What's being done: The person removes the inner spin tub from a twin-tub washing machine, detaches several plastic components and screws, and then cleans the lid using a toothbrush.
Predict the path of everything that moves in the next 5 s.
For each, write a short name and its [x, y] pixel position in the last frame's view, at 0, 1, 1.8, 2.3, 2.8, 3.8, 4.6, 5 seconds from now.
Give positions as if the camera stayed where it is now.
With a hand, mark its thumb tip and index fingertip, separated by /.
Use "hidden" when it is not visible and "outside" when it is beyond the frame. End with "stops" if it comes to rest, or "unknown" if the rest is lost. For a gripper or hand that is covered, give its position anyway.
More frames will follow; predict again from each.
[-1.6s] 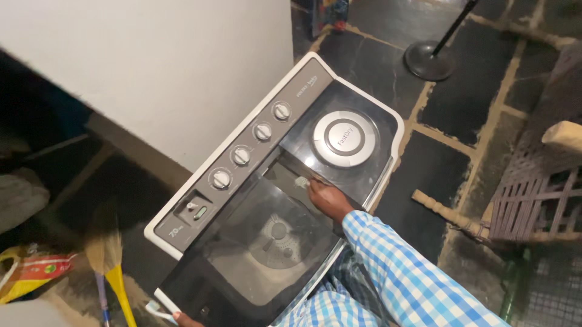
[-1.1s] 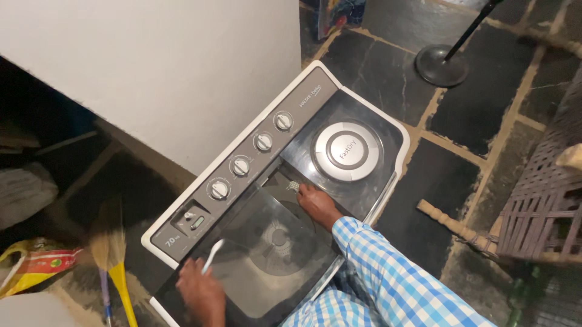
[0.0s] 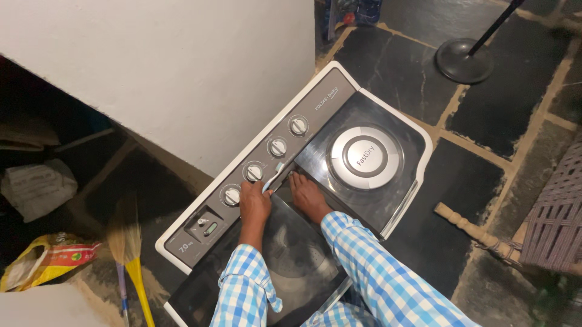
white and blue toothbrush: [271, 180] [273, 182] [271, 181] [271, 184] [272, 182] [218, 258] [152, 317] [208, 229]
transparent washer lid with white rim: [259, 270] [258, 274] [265, 274] [262, 276] [263, 273] [257, 277] [259, 262] [310, 190]
small patterned cleaning rag: [301, 182] [308, 188] [338, 215] [359, 234] [349, 234] [310, 213] [324, 205] hidden
left hand: [271, 191]/[263, 187] [272, 192]/[264, 188] [272, 191]/[263, 187] [271, 193]/[263, 189] [271, 192]/[263, 189] [217, 268]/[212, 265] [169, 305]/[172, 307] [222, 233]/[231, 231]
right hand: [297, 192]/[293, 175] [318, 206]/[314, 193] [353, 238]/[343, 216] [369, 244]/[363, 238] [362, 249]/[357, 242] [310, 217]/[312, 211] [313, 204]/[324, 210] [378, 122]/[383, 142]

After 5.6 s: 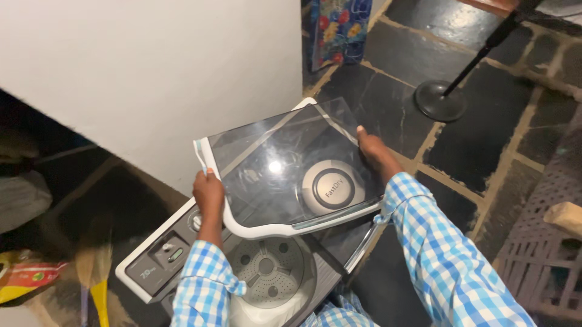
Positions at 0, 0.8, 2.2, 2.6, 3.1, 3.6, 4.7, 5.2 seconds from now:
white and blue toothbrush: [202, 162] [234, 172] [249, 200] [250, 209] [256, 214] [227, 247] [169, 266] [187, 239]
transparent washer lid with white rim: [289, 168] [310, 171] [315, 160] [317, 164] [318, 167] [324, 168] stops
small patterned cleaning rag: hidden hidden [370, 98] [306, 159] [275, 218] [250, 245] [236, 242] [245, 229]
left hand: [208, 170]/[213, 176] [241, 178]/[240, 174] [260, 207]/[253, 199] [259, 214]/[255, 208] [263, 226]/[268, 219] [234, 255]/[238, 251] [174, 279]/[145, 247] [180, 250]/[179, 236]
right hand: [361, 128]/[359, 149] [380, 128]/[385, 141] [367, 103]/[367, 102] [311, 196]/[295, 179] [277, 225]/[273, 213] [255, 247]/[252, 236] [245, 236]/[241, 235] [268, 204]/[269, 208]

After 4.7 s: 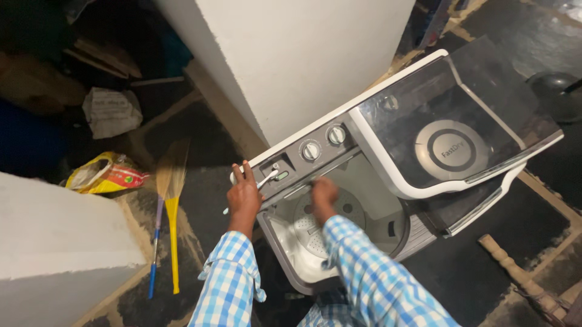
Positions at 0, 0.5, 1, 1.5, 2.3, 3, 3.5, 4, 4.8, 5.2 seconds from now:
white and blue toothbrush: [259, 185] [285, 162] [270, 144] [287, 143] [402, 122] [400, 120] stops
small patterned cleaning rag: [311, 183] [323, 173] [336, 163] [332, 167] hidden hidden [310, 180] [291, 193] [269, 206] [267, 210]
left hand: [263, 197]/[245, 161] [281, 169]/[282, 155] [268, 159]/[266, 143] [284, 147]/[283, 139] [391, 120]/[403, 115] [389, 125]/[387, 104] [282, 168]/[267, 138] [273, 195]/[271, 167] [266, 201]/[263, 160] [262, 217]/[267, 211]
right hand: [321, 180]/[317, 179] [350, 155]/[348, 159] [338, 163]/[340, 159] [333, 170]/[335, 165] [331, 164]/[328, 162] [338, 161]/[334, 161] [315, 178]/[315, 173] [297, 188]/[299, 185] [272, 208]/[274, 205] [271, 209]/[271, 206]

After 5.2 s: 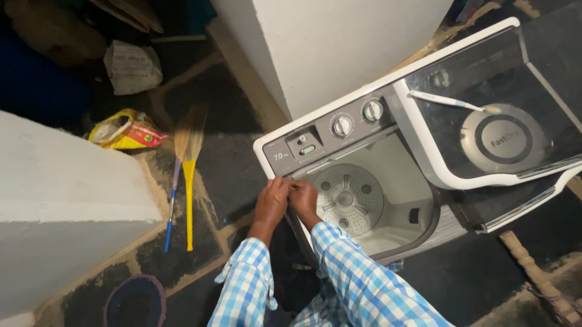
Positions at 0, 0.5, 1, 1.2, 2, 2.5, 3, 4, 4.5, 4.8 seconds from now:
small patterned cleaning rag: [287, 186] [284, 191] [281, 188] [278, 193] [276, 194] [278, 196] [281, 212] [291, 231] [293, 235] [294, 238]
left hand: [284, 193]/[289, 187] [273, 202]/[277, 190] [275, 198]/[276, 185] [272, 198]/[275, 189] [269, 197]/[266, 195] [280, 196]/[278, 196] [284, 210]/[281, 212] [293, 230]/[288, 232] [296, 235]/[291, 236] [297, 237]/[291, 239]
right hand: [292, 186]/[292, 183] [286, 198]/[289, 195] [280, 196]/[279, 188] [281, 198]/[275, 192] [280, 194]/[281, 188] [279, 197]/[279, 193] [284, 210]/[284, 207] [295, 228]/[296, 230] [298, 235]/[299, 235] [299, 236]/[301, 238]

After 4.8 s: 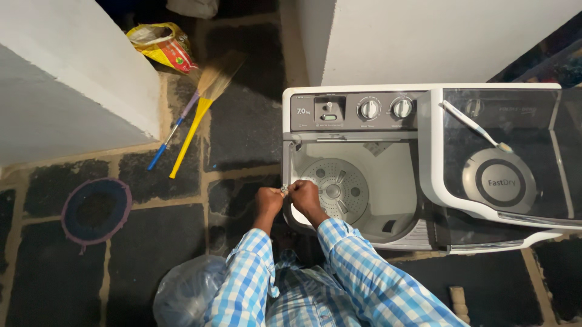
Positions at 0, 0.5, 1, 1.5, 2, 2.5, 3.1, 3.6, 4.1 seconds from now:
small patterned cleaning rag: [285, 190] [285, 196] [286, 204] [290, 211] [295, 222] [301, 229] [324, 230] [334, 234] [350, 238]
left hand: [287, 190]/[281, 191] [287, 196]/[283, 197] [289, 204]/[284, 205] [290, 211]/[288, 210] [294, 222]/[296, 222] [301, 234]/[305, 229] [322, 234]/[324, 231] [333, 234]/[337, 232] [347, 238]/[349, 233]
right hand: [290, 189]/[291, 192] [291, 195]/[290, 196] [292, 204]/[292, 204] [293, 213]/[294, 213] [295, 226]/[298, 221] [304, 237]/[307, 231] [330, 238]/[331, 233] [339, 244]/[340, 235] [358, 244]/[353, 239]

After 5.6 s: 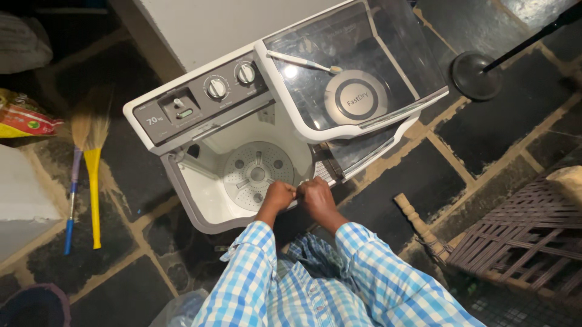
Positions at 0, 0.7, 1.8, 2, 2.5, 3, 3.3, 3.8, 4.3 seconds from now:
small patterned cleaning rag: [299, 190] [320, 162] [310, 165] [312, 169] [315, 174] [311, 177] [307, 170] hidden hidden
left hand: [295, 194]/[295, 191] [314, 178]/[316, 163] [306, 181]/[309, 163] [306, 184]/[311, 166] [310, 182]/[312, 167] [309, 183]/[311, 169] [304, 172]/[302, 160] [299, 190]/[298, 182] [293, 217]/[298, 206]
right hand: [302, 198]/[300, 196] [318, 176]/[316, 167] [312, 171]/[314, 170] [312, 174]/[315, 174] [322, 187]/[322, 184] [311, 184]/[309, 177] [305, 174]/[307, 166] [303, 167]/[302, 163] [300, 143]/[300, 135]

